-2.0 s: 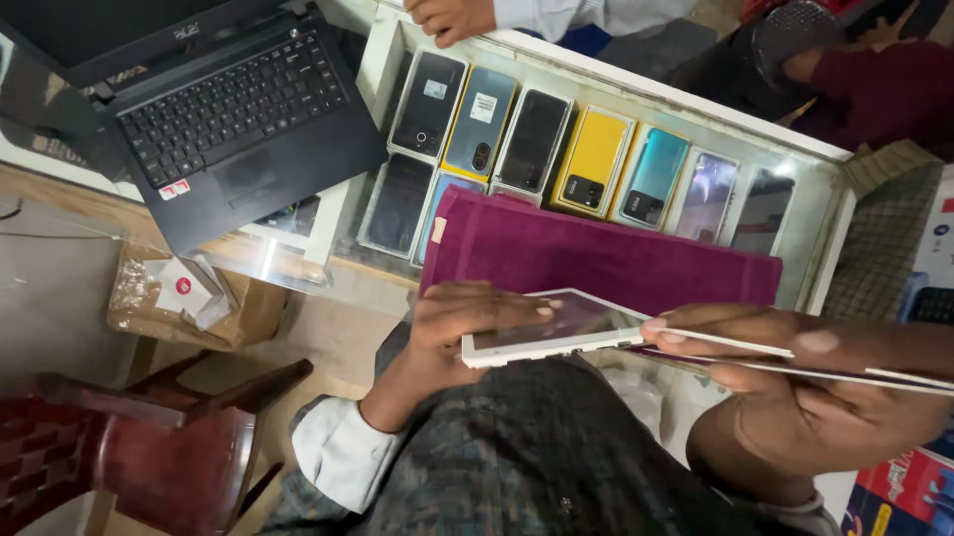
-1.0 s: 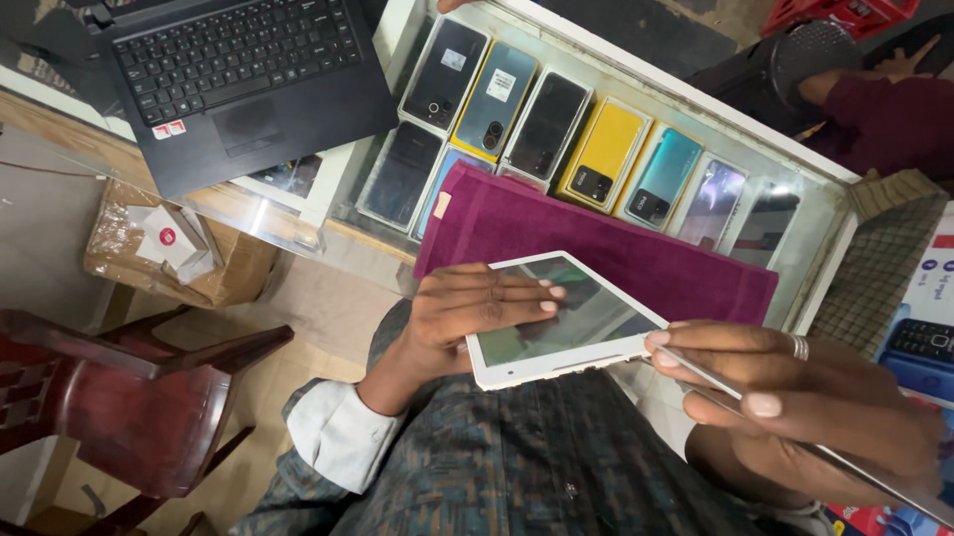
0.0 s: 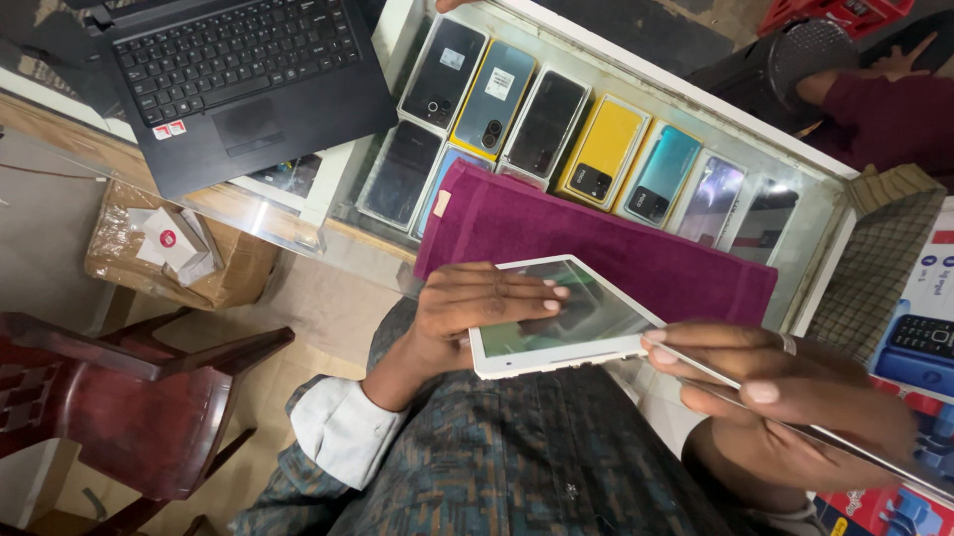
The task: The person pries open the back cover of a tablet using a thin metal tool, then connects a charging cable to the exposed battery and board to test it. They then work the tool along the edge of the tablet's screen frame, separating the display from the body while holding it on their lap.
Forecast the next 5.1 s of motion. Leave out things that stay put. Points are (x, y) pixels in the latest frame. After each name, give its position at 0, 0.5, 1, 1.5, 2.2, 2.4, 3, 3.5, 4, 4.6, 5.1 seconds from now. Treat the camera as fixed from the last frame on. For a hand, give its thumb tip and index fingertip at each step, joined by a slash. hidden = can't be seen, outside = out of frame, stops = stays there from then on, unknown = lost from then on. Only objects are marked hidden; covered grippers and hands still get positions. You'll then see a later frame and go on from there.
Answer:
white tablet with open back: (559, 316) (558, 326) (556, 330) (556, 327) (564, 335) (565, 337) (567, 345) stops
thin metal tweezers: (802, 421) (799, 428) (783, 459) (792, 448) (798, 456) (801, 440) (792, 482) (804, 460) (808, 477) stops
left hand: (544, 349)/(553, 313) (543, 347)/(555, 317) (540, 350)/(552, 319) (537, 351)/(554, 320) (548, 362)/(561, 328) (549, 366)/(563, 330) (551, 373)/(565, 338) stops
right hand: (714, 401)/(731, 364) (715, 434)/(682, 389) (738, 442)/(672, 414) (734, 434)/(674, 409) (731, 461)/(712, 438) (761, 446)/(755, 410) (735, 455)/(684, 416) (738, 453)/(746, 434) (769, 454)/(688, 421) (760, 457)/(681, 414) (769, 458)/(683, 408)

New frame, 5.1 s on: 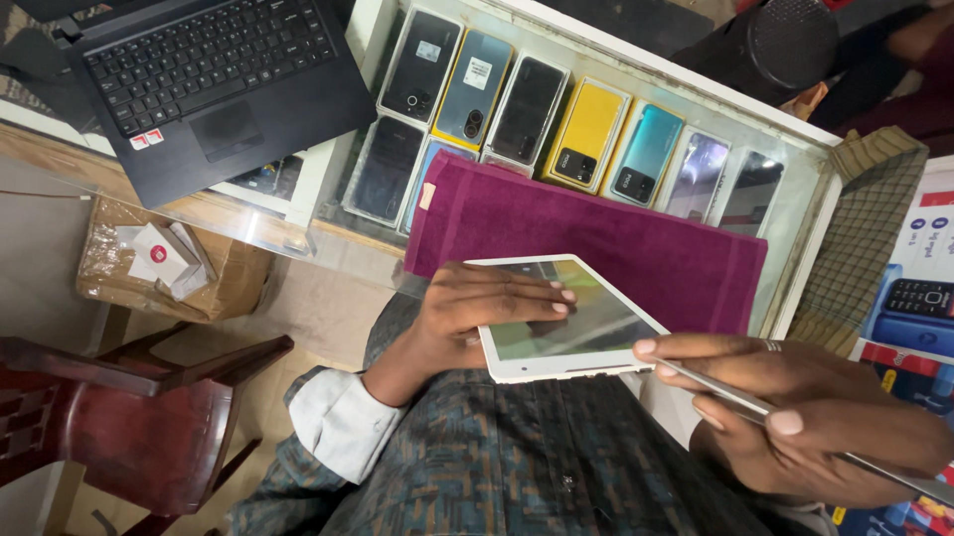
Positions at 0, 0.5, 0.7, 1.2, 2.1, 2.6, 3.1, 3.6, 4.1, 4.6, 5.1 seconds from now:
left hand: (550, 351)/(560, 314) (554, 350)/(566, 312) (558, 349)/(570, 313) (557, 354)/(569, 315) (561, 356)/(571, 318) (556, 356)/(567, 315) (562, 358)/(574, 320) (562, 356)/(572, 319) (563, 360)/(576, 320) stops
right hand: (765, 416)/(678, 375) (766, 427)/(675, 379) (782, 441)/(683, 385) (780, 448)/(684, 379) (742, 412)/(666, 387) (731, 424)/(725, 397) (717, 423)/(693, 376) (733, 422)/(693, 386) (765, 410)/(720, 375) (710, 410)/(676, 369) (713, 417)/(671, 377)

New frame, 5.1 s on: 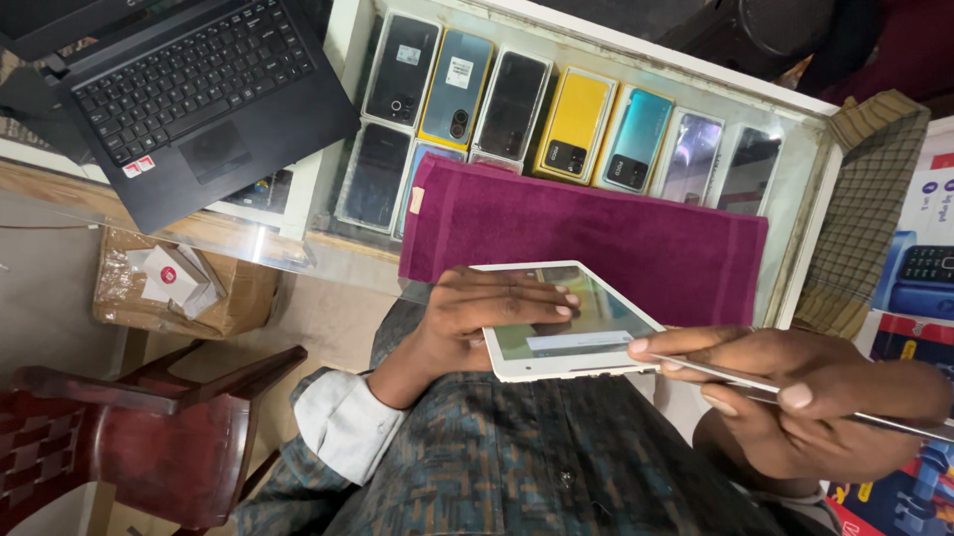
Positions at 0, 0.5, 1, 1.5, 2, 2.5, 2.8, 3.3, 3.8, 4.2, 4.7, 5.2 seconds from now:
thin metal tweezers: (805, 399) (799, 406) (799, 414) (798, 433) (799, 388) (800, 423) (800, 419) (800, 407) (798, 404) (798, 398) (794, 405) (792, 410)
right hand: (711, 401)/(666, 363) (702, 398)/(675, 362) (694, 401)/(649, 372) (726, 430)/(658, 394) (706, 390)/(669, 361) (711, 412)/(690, 373) (695, 402)/(644, 368) (718, 401)/(683, 370) (743, 391)/(677, 373) (754, 382)/(685, 364) (677, 378)/(687, 362) (685, 388)/(729, 378)

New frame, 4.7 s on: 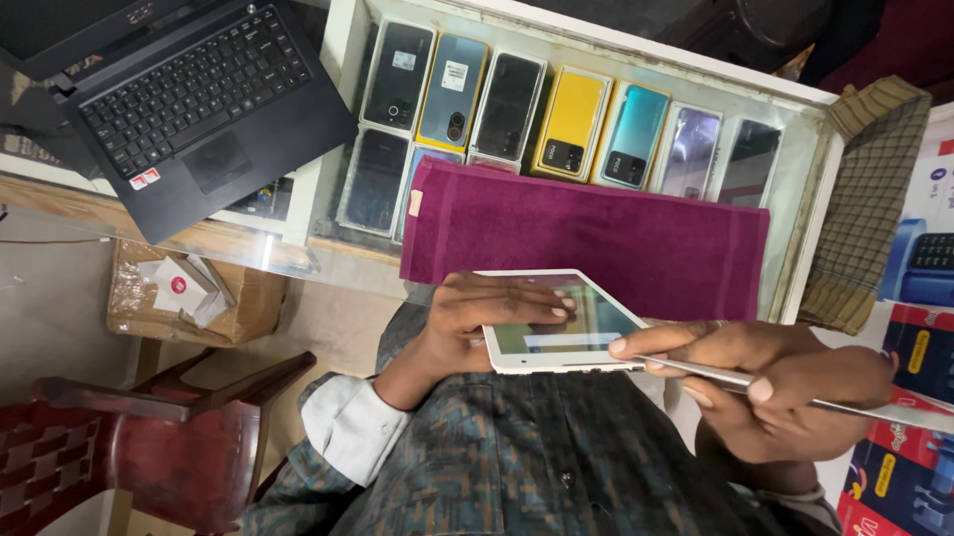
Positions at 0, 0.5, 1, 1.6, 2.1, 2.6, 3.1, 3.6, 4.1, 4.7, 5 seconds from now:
white tablet with open back: (559, 322) (557, 318) (561, 319) (554, 332) (540, 360) (512, 336) (498, 324) (491, 323) (483, 329) (475, 332) (438, 332)
thin metal tweezers: (793, 393) (789, 397) (794, 364) (846, 372) (815, 407) (753, 361) (743, 351) (736, 326) (715, 354) (653, 375) (606, 344)
left hand: (551, 358)/(558, 318) (550, 353)/(557, 315) (551, 357)/(558, 317) (543, 359)/(548, 317) (523, 379)/(520, 338) (507, 356)/(503, 320) (495, 348)/(489, 313) (489, 355)/(481, 311) (476, 358)/(473, 320) (471, 371)/(469, 326) (439, 375)/(436, 325)
right hand: (676, 370)/(685, 353) (683, 378)/(724, 367) (691, 379)/(663, 360) (852, 400)/(820, 370) (780, 386)/(793, 344) (691, 365)/(719, 322) (674, 364)/(635, 346) (661, 349)/(625, 316) (649, 383)/(630, 341) (631, 406)/(604, 374) (584, 367)/(565, 338)

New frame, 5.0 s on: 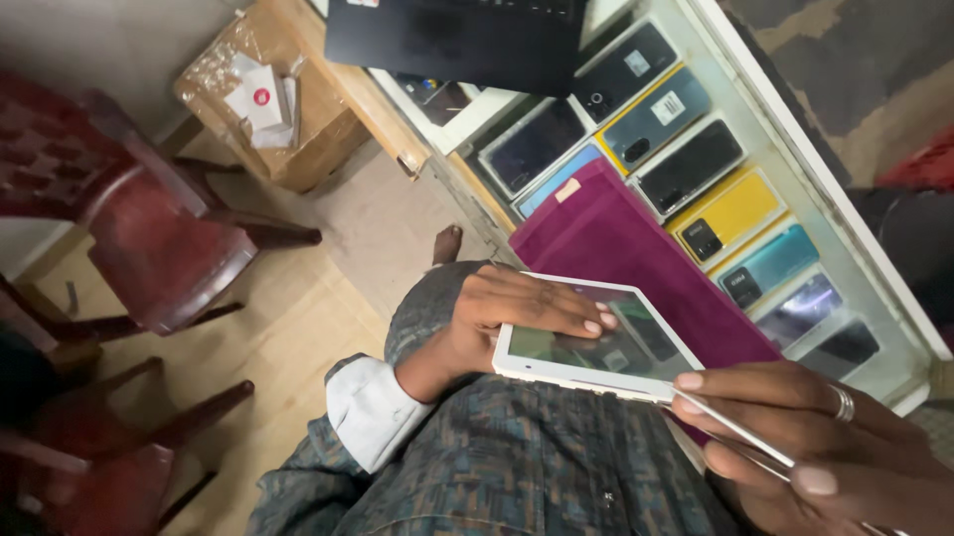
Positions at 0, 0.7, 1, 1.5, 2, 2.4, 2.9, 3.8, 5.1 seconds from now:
white tablet with open back: (593, 337) (620, 301) (635, 312) (614, 286) (608, 281) (594, 274) (609, 281) (643, 296) (659, 305)
thin metal tweezers: (790, 467) (864, 349) (861, 321) (730, 311) (603, 340) (562, 322) (592, 301) (749, 367) (718, 363)
left hand: (569, 374)/(593, 329) (581, 319)/(585, 299) (610, 315)/(614, 304) (600, 263)/(607, 260) (578, 249)/(596, 248) (567, 232)/(578, 241) (571, 219)/(584, 240) (619, 290)/(630, 280) (660, 301)/(657, 281)
right hand: (719, 463)/(772, 441) (933, 411)/(925, 345) (828, 333)/(791, 347) (683, 307)/(710, 279) (572, 386)/(617, 308) (555, 375)/(592, 300) (576, 365)/(634, 288) (682, 363)/(733, 328) (663, 348)/(663, 338)

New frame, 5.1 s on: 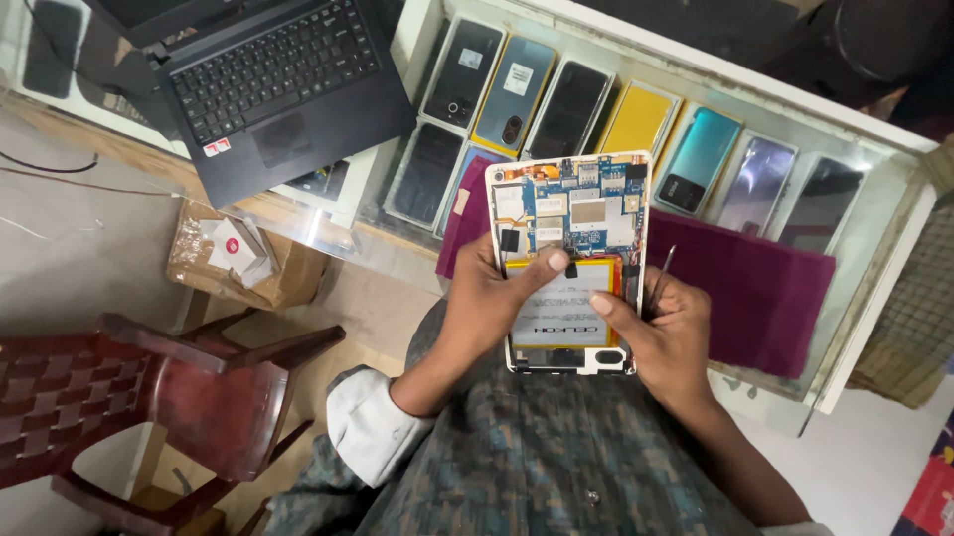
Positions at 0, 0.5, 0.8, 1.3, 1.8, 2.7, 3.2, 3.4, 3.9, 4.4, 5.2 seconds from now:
white tablet with open back: (571, 262) (607, 283) (614, 320) (447, 348) (246, 383) (236, 299) (332, 504) outside outside outside outside
thin metal tweezers: (660, 283) (727, 284) (720, 283) (596, 242) (606, 255) (606, 255) (606, 255) (606, 255) (606, 255) hidden hidden
left hand: (560, 261)/(556, 243) (601, 299)/(594, 271) (610, 341)/(600, 317) (445, 355)/(433, 336) (240, 389)/(241, 373) (143, 360)/(200, 307) (315, 497)/(352, 478) outside outside outside outside
right hand: (598, 297)/(597, 288) (674, 295)/(680, 269) (669, 316)/(669, 270) (588, 244)/(592, 235) (431, 284)/(432, 262) (263, 313)/(267, 270) (372, 518)/(389, 480) outside outside outside outside

